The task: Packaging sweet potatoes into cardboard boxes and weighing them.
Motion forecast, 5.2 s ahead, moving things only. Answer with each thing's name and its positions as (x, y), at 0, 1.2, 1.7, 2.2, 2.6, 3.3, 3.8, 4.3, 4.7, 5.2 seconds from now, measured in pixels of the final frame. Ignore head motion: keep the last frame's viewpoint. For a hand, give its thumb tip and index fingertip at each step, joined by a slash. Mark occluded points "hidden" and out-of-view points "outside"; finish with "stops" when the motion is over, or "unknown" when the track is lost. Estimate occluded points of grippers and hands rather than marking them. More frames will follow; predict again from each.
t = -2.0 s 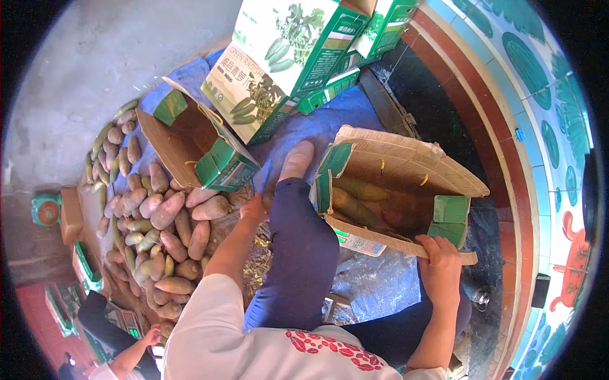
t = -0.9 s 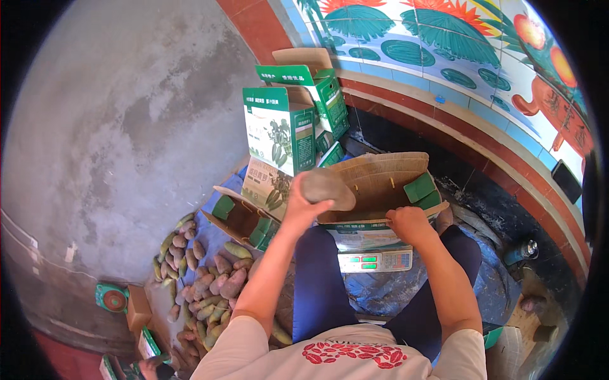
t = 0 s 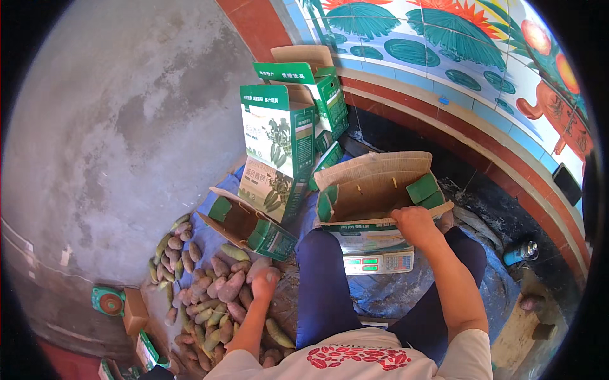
large brown sweet potato: hidden hidden hidden hidden hidden hidden (276, 212) (363, 204) (372, 210) hidden
left hand: (275, 275)/(272, 270) (288, 355)/(283, 348) (273, 356)/(270, 349) (296, 305)/(286, 297) (308, 305)/(303, 300) (298, 299)/(293, 298) (269, 229)/(268, 225) (358, 215)/(355, 191) (368, 212)/(370, 199) (287, 240)/(288, 235)

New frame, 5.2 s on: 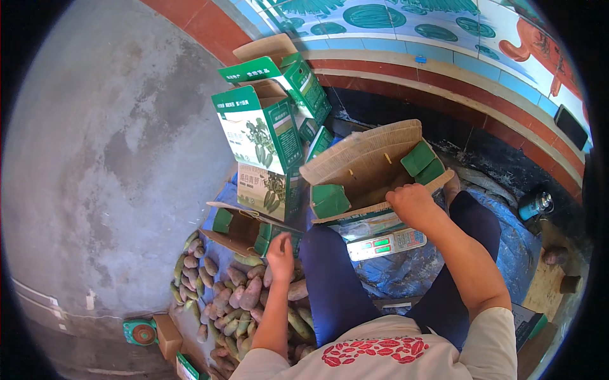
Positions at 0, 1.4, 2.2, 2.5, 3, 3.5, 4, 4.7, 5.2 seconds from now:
large reddish-brown sweet potato: (298, 290) (298, 290) (298, 290) (299, 290) (302, 295) (305, 295) (307, 296) (291, 296) (278, 208)
left hand: (290, 241)/(290, 236) (339, 331)/(334, 327) (308, 311)/(300, 304) (308, 297)/(288, 289) (317, 297)/(314, 289) (321, 301)/(318, 287) (318, 300)/(302, 295) (302, 293)/(294, 293) (282, 230)/(256, 208)
right hand: (400, 206)/(398, 204) (409, 203)/(404, 197) (412, 196)/(402, 187) (408, 196)/(399, 187) (412, 198)/(401, 187) (410, 200)/(400, 190) (405, 202)/(400, 194) (402, 223)/(404, 218) (398, 219)/(399, 216)

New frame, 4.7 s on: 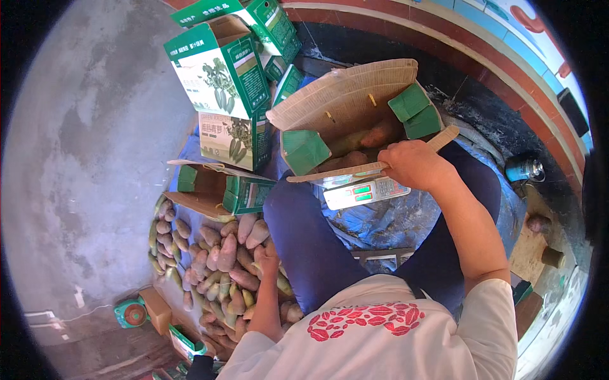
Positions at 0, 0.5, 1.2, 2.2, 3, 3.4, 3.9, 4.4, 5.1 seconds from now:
green and white cardboard box: (360, 125) (358, 122) (359, 117) (356, 122) (363, 127) (353, 129) (346, 134) (341, 134) (348, 125)
large reddish-brown sweet potato: (266, 253) (238, 160) (335, 132) stops
long green sweet potato: (265, 273) (265, 273) (265, 273) (265, 273) (265, 273) (265, 273) (269, 272) (281, 285) (285, 283)
left hand: (277, 248)/(268, 248) (246, 187)/(213, 164) (312, 139)/(307, 124) (251, 212)/(249, 207) (247, 182)/(244, 174) (258, 240)/(256, 240) (280, 274)/(272, 274) (273, 272)/(260, 258) (275, 279)/(265, 252)
right hand: (389, 173)/(390, 166) (385, 168)/(385, 164) (383, 162)/(379, 160) (375, 159)/(379, 151) (372, 155)/(381, 147) (375, 165)/(385, 153) (381, 162)/(385, 149) (382, 160)/(385, 146) (386, 155)/(390, 139)

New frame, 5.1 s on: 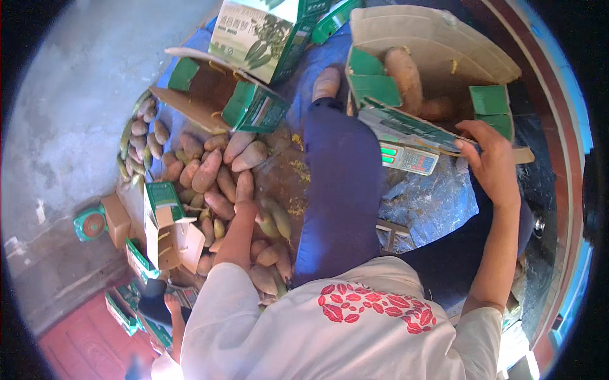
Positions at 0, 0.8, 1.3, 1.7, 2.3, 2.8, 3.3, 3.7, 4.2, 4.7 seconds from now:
green and white cardboard box: (430, 87) (421, 79) (424, 76) (424, 77) (427, 84) (428, 85) (422, 86) (425, 81) (417, 72) (412, 89)
long green sweet potato: (265, 222) (212, 133) (421, 87) (446, 97) stops
left hand: (256, 216)/(253, 183) (203, 167)/(189, 165) (401, 99)/(384, 70) (394, 81)/(391, 68) (346, 71)/(343, 62) (339, 68)/(334, 60) (354, 72)/(350, 66) (391, 108)/(380, 90) (369, 127)/(371, 110) (363, 120)/(358, 114)
right hand: (460, 143)/(467, 128) (447, 147)/(452, 134) (450, 146)/(457, 137) (449, 149)/(456, 140) (456, 137)/(458, 135) (460, 124)/(464, 125) (496, 116)/(495, 112) (497, 100)/(498, 100) (463, 39)/(463, 24) (447, 64)/(449, 61)

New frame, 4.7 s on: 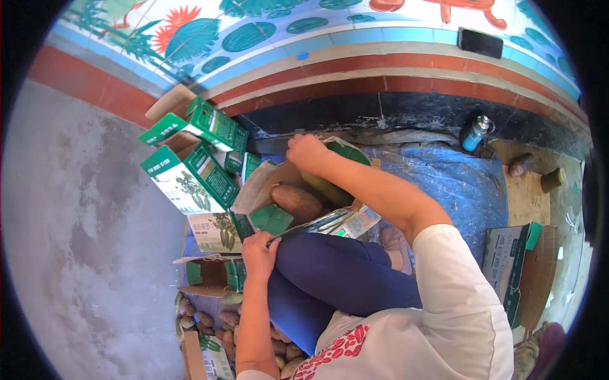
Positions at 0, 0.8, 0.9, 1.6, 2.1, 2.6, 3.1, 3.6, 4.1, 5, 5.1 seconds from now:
green and white cardboard box: (304, 192) (433, 173) (455, 183) (477, 193) stops
green and white cardboard box: (516, 274) (516, 274) (516, 274) (516, 274) (516, 274) (512, 283) (561, 215) (356, 97) (296, 147) (273, 188) (270, 191)
left hand: (280, 240)/(274, 240) (403, 212)/(397, 210) (424, 218)/(418, 216) (287, 204)/(286, 197) (285, 216)/(284, 209) (283, 224)/(281, 220) (283, 222)/(282, 219) (275, 224)/(268, 216) (255, 224)/(233, 215) (277, 233)/(271, 224) (278, 232)/(273, 224)
right hand: (299, 160)/(300, 156) (464, 131)/(466, 129) (483, 139)/(484, 139) (538, 212)/(548, 202) (520, 249)/(518, 251) (560, 257)/(560, 258) unknown

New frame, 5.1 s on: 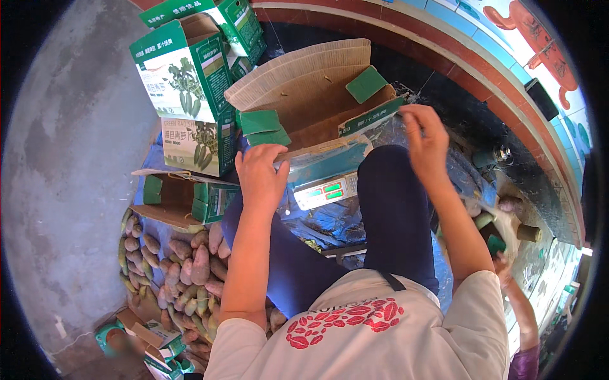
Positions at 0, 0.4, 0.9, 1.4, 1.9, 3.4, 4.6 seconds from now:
green and white cardboard box: (312, 109) (304, 118) (311, 110) (317, 116) (316, 118) (311, 134) (308, 122)
left hand: (288, 164)/(284, 152) (293, 160)/(290, 148) (301, 154)/(298, 151) (303, 167)/(299, 166) (309, 168)/(305, 168) (274, 271)/(261, 267) (300, 274)/(290, 269)
right hand: (408, 117)/(408, 112) (423, 98)/(422, 96) (338, 141)/(337, 125) (349, 152)/(350, 149) (352, 155)/(351, 148) (346, 163)/(343, 150) (359, 155)/(352, 141)

